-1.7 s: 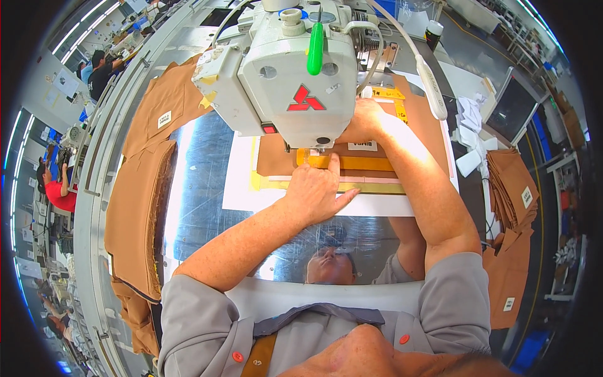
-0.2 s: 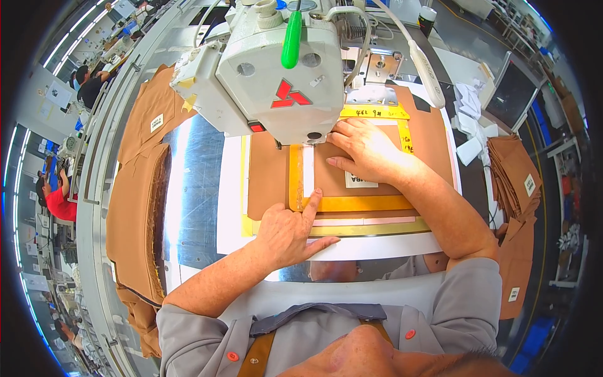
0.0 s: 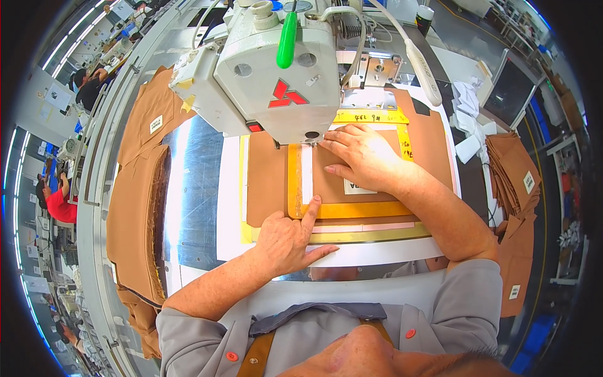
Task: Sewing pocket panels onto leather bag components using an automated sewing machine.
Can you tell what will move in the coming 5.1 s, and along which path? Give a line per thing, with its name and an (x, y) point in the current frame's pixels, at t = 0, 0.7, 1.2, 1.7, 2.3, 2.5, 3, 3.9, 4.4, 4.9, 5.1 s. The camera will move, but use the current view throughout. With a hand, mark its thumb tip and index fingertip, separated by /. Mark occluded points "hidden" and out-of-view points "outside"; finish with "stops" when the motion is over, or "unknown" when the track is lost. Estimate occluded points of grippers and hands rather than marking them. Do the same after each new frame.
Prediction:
left hand: (330, 249)/(316, 195) (331, 222)/(325, 185) (332, 205)/(323, 166) (336, 209)/(333, 157) (362, 217)/(361, 159) (362, 218)/(362, 159) (365, 214)/(366, 162) (363, 211)/(363, 161) (339, 205)/(326, 161) (336, 205)/(321, 161) (332, 205)/(317, 162)
right hand: (333, 170)/(324, 142) (341, 184)/(332, 155) (388, 151)/(396, 142) (389, 144)/(395, 151) (386, 146)/(397, 152) (391, 147)/(397, 149) (393, 148)/(398, 147) (394, 163)/(394, 159) (362, 188)/(364, 148) (353, 189)/(361, 147) (352, 189)/(358, 148)

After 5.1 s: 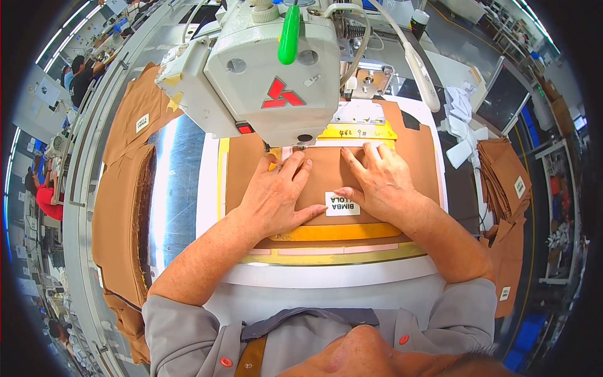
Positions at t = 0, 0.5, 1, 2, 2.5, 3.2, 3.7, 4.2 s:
brown fabric panel with labelled pocket: (329, 183) (310, 183) (295, 184) (264, 184) stops
left hand: (320, 210)/(306, 165) (303, 206)/(284, 157) (288, 199)/(272, 151) (269, 186)/(252, 156) (295, 190)/(300, 160) (296, 197)/(304, 158) (268, 227)/(281, 201) (284, 249)/(297, 226)
right hand: (341, 193)/(348, 151) (325, 193)/(333, 152) (327, 189)/(334, 150) (310, 192)/(308, 159) (311, 192)/(313, 161) (317, 226)/(311, 220) (315, 228)/(312, 224) (317, 225)/(311, 216)

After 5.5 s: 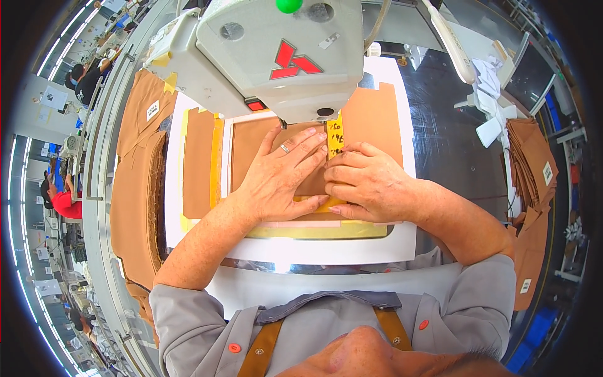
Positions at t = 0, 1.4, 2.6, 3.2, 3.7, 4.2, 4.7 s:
brown fabric panel with labelled pocket: (283, 156) (273, 116) (275, 96) (354, 84) (364, 86) (371, 205) (371, 207)
left hand: (321, 198)/(323, 152) (316, 173)/(314, 131) (257, 225)/(237, 187) (275, 147)/(251, 120) (271, 144)/(267, 141) (296, 288)/(279, 261) (307, 290)/(292, 257)
right hand: (335, 211)/(336, 194) (340, 159)/(337, 125) (348, 144)/(346, 110) (437, 117)/(447, 99) (445, 120)/(446, 111) (458, 248)/(481, 217) (456, 245)/(479, 219)

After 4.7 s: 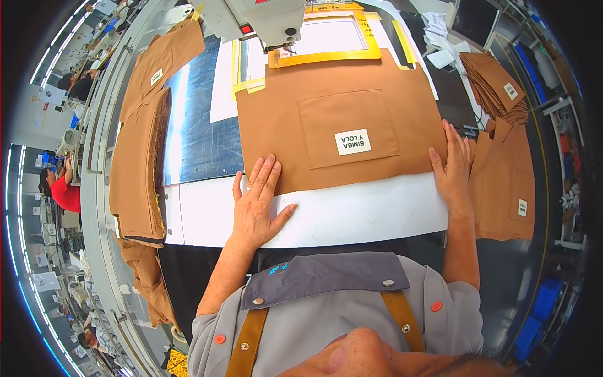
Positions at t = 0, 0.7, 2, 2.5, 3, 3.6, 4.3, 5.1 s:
brown fabric panel with labelled pocket: (345, 126) (341, 118) (505, 181) stops
small white fabric strip: hidden hidden (441, 60) (433, 61) (369, 68) (315, 73) (331, 63) (330, 59)
left hand: (294, 204)/(277, 163) (278, 187)/(278, 157) (285, 138)/(282, 120) (281, 140)/(275, 121) (316, 98)/(313, 92) (280, 78)/(273, 74) (330, 92)/(312, 68) (335, 88)/(311, 63)
right hand: (431, 150)/(446, 124) (417, 136)/(427, 117) (456, 79)/(459, 76) (439, 58)/(441, 61) (375, 68)/(379, 69) (340, 97)/(342, 76) (341, 90)/(351, 67) (345, 81)/(360, 68)

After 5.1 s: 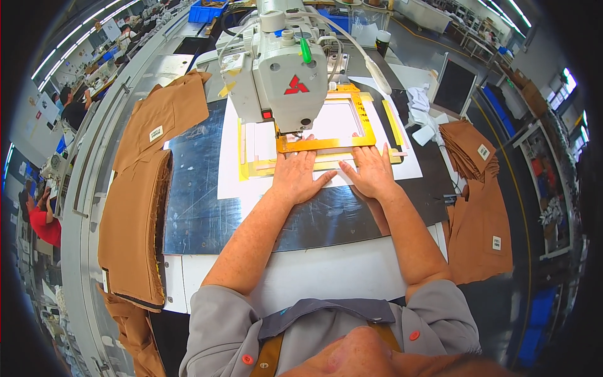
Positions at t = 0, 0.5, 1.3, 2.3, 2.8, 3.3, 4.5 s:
left hand: (334, 172)/(311, 145) (328, 172)/(303, 147) (319, 175)/(293, 148) (325, 173)/(301, 148) (325, 174)/(303, 148) (327, 174)/(303, 149) (321, 171)/(299, 147)
right hand: (342, 164)/(354, 149) (341, 161)/(356, 139) (346, 158)/(364, 144) (342, 157)/(357, 135) (347, 160)/(358, 148) (342, 162)/(356, 145) (341, 157)/(361, 143)

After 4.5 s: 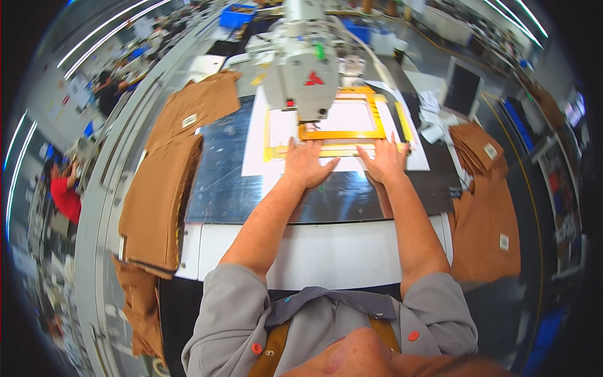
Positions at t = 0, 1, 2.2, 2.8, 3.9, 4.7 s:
plain brown fabric panel: (156, 200) (156, 197) (317, 217) (335, 222) (342, 172) (334, 125)
left hand: (337, 160)/(318, 139) (179, 174)/(175, 172) (276, 186)/(267, 169) (284, 171)/(282, 171) (287, 123)/(283, 119) (284, 108)/(284, 101)

